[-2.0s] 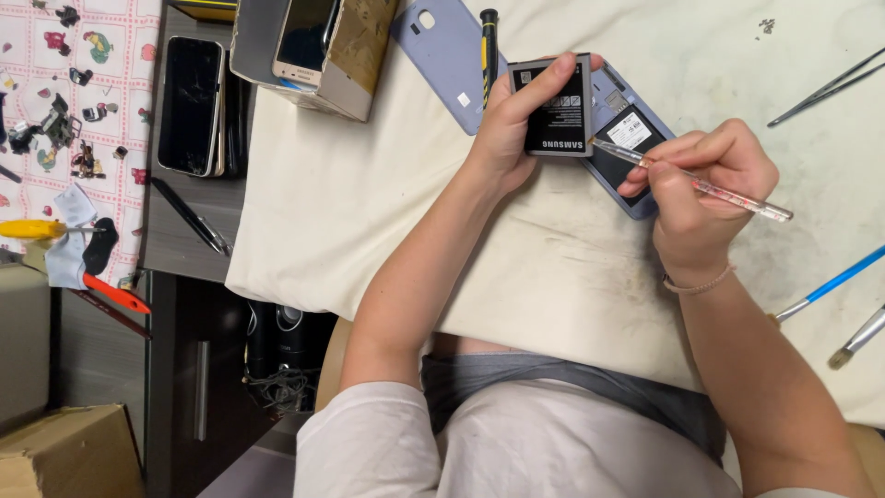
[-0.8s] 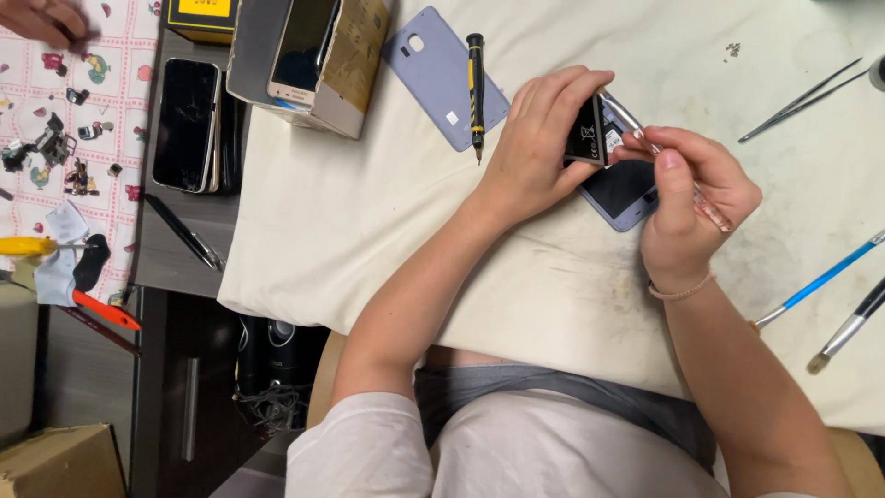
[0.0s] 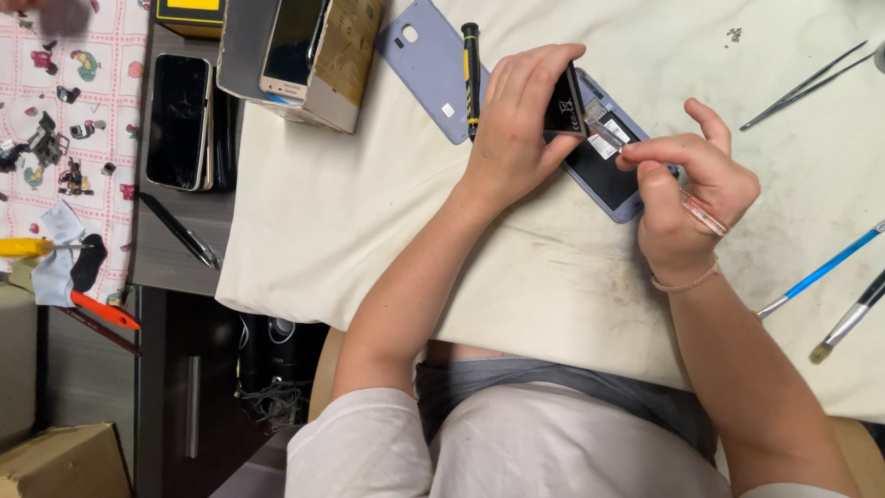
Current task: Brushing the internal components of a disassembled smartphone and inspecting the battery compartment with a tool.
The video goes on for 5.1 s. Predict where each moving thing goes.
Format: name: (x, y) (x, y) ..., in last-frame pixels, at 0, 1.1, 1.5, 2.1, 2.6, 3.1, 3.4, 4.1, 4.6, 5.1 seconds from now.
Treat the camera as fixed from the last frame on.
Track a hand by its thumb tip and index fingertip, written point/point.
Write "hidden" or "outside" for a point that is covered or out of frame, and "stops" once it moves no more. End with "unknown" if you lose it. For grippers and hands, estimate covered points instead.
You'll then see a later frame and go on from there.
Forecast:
black Samsung battery: (566, 102) (555, 120) (550, 115) (548, 123) (537, 96) (537, 93) (542, 91) (541, 94) (537, 92) (537, 83)
clear pink-handled brush: (653, 174) outside (872, 235) (833, 246) (797, 255) stops
blue double-ended brush: (831, 264) (831, 264) outside outside outside (632, 57) (645, 46) (628, 55) (614, 81) (596, 69)
left hand: (574, 122)/(579, 53) (505, 62)/(579, 53) (505, 52)/(587, 52) (504, 80)/(586, 67) (491, 52)/(563, 40) (495, 59)/(562, 28) (504, 58)/(567, 29) (519, 60)/(573, 35) (519, 56)/(571, 37) (508, 42)/(569, 28)
right hand: (655, 161)/(629, 160) (830, 248)/(833, 285) outside outside outside (560, 63)/(546, 60) (572, 50)/(555, 53) (549, 79)/(530, 77) (546, 89)/(525, 89) (550, 120)/(533, 128)

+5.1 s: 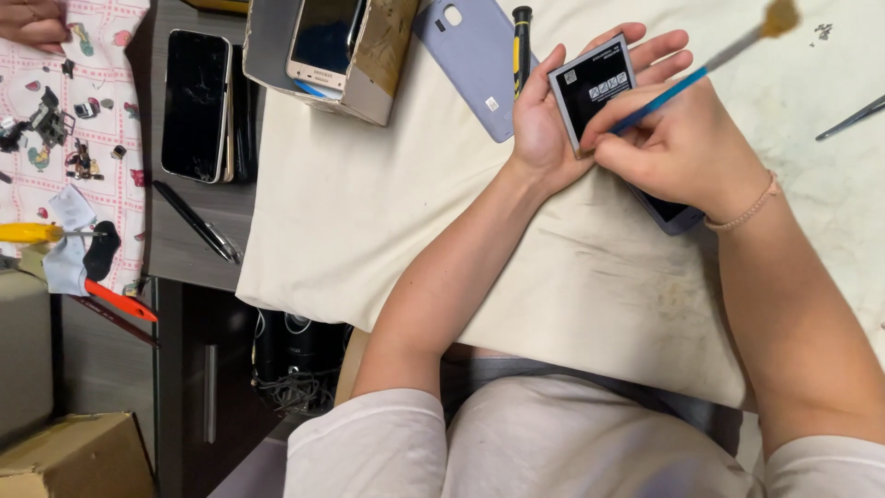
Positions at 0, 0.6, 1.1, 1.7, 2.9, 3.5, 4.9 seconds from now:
black Samsung battery: (596, 91) (582, 86) (563, 82) (560, 87) (574, 80) (587, 93) (578, 85)
blue double-ended brush: (678, 87) (685, 81) (744, 56) (671, 138) (688, 100) (742, 82) (776, 206)
left hand: (566, 43)/(641, 32) (526, 42)/(608, 23) (509, 52)/(574, 22) (513, 52)/(581, 21) (539, 57)/(612, 33) (564, 58)/(620, 76) (523, 47)/(621, 11)
right hand: (608, 134)/(588, 142) (610, 129)/(592, 136) (639, 83)/(620, 90) (624, 88)/(606, 84) (599, 91)/(580, 97) (641, 45)/(621, 41) (792, 258)/(811, 284)

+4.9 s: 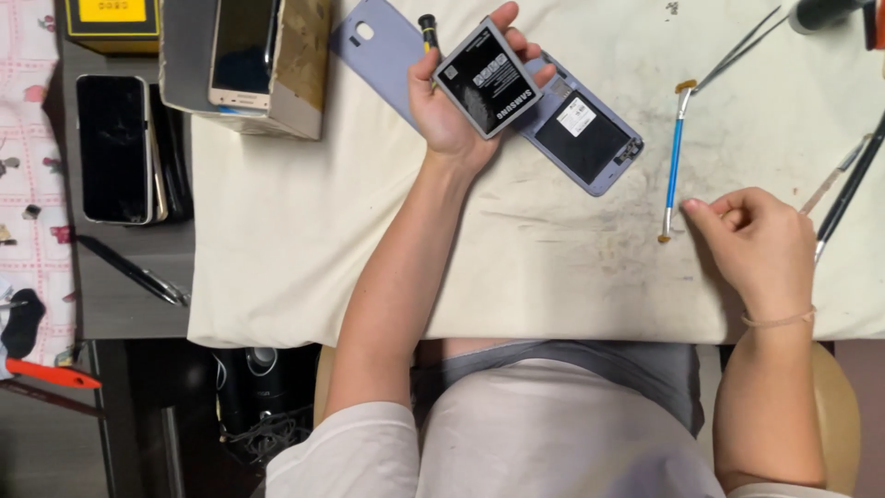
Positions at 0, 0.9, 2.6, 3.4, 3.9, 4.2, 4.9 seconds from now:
black Samsung battery: (487, 77) (502, 68) (452, 53) (458, 54) (455, 50) (458, 49) (462, 47)
blue double-ended brush: (675, 162) (733, 190) hidden (597, 50) (563, 88) (566, 100) (573, 83)
left hand: (432, 50)/(510, 10) (455, 29)/(473, 33) (394, 38)/(471, 10) (409, 41)/(474, 10) (411, 42)/(477, 10) (413, 41)/(477, 8) (426, 38)/(487, 11)
right hand: (697, 204)/(717, 223) (676, 125)/(658, 125) outside (507, 55)/(494, 60) (473, 86)/(463, 92) (477, 84)/(464, 87) (482, 75)/(468, 78)

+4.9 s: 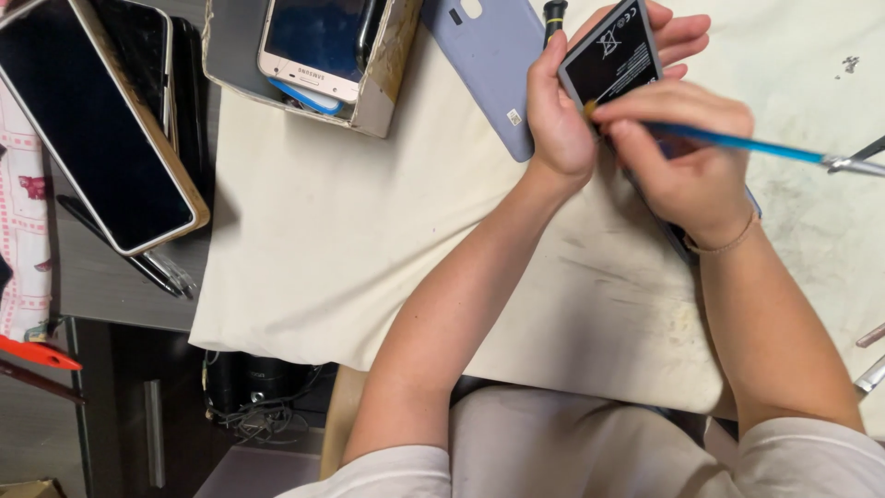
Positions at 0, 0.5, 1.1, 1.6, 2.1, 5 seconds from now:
black Samsung battery: (613, 59) (619, 69) (625, 70) (622, 74) (627, 77) (618, 73)
clear pink-handled brush: (871, 338) (871, 338) (871, 338) (871, 338) (871, 338) (813, 218)
blue double-ended brush: (747, 144) (772, 136) (726, 173) (761, 147) (756, 152) hidden
left hand: (565, 33)/(667, 21) (582, 34)/(676, 30) (576, 34)/(682, 31) (587, 37)/(680, 36) (593, 42)/(685, 39) (565, 19)/(672, 21)
right hand: (632, 104)/(612, 105) (699, 93)/(675, 71) (643, 119)/(647, 114) (669, 98)/(676, 104) (683, 87)/(694, 91) (823, 200)/(819, 212)

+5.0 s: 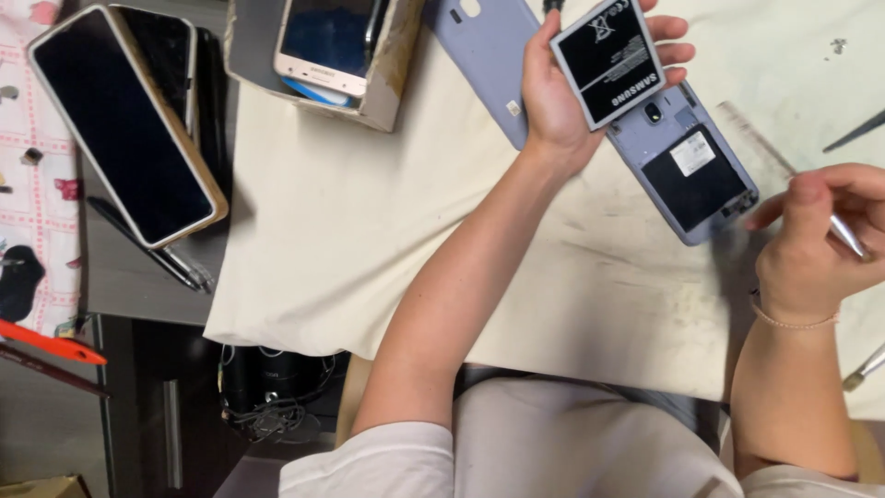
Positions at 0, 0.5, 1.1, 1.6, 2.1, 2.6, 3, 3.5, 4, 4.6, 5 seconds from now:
clear pink-handled brush: (794, 177) outside stops
large black-handled brush: (870, 365) (870, 365) (834, 279) (750, 230) (733, 249) (708, 211) (694, 186) (674, 187) (720, 175) (717, 209) (750, 202)
right hand: (813, 172)/(811, 186) outside (796, 249)/(815, 234) (724, 208)/(711, 191) (700, 212)/(690, 197) (717, 240)/(705, 188) (727, 235)/(719, 195) (708, 227)/(694, 196) (733, 227)/(723, 198) (744, 238)/(739, 208) (768, 234)/(750, 210)

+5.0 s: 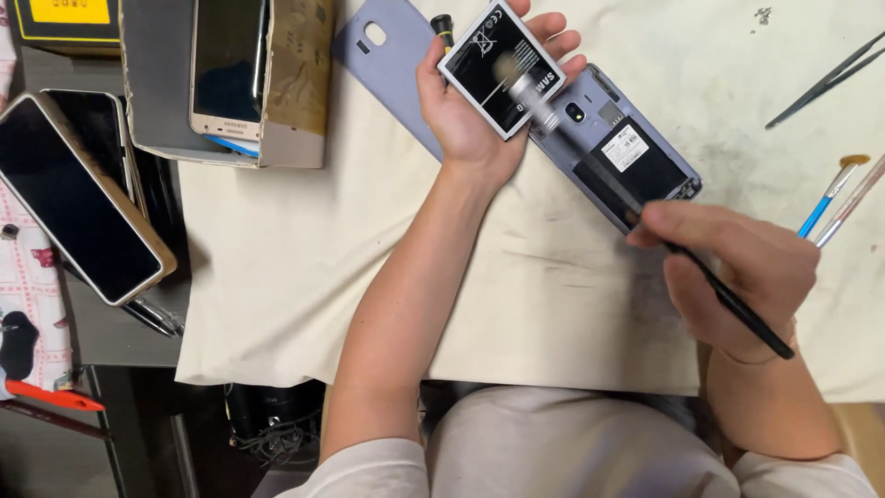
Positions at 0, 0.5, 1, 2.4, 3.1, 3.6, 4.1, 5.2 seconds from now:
large black-handled brush: (646, 213) (673, 247) (674, 257) (702, 208) (657, 239) (652, 199) (651, 197) (627, 196)
right hand: (676, 241)/(659, 216) (712, 252)/(692, 230) (720, 263)/(692, 245) (743, 225)/(709, 209) (676, 240)/(674, 229) (672, 231)/(668, 219) (673, 220)/(667, 201) (653, 240)/(643, 218)

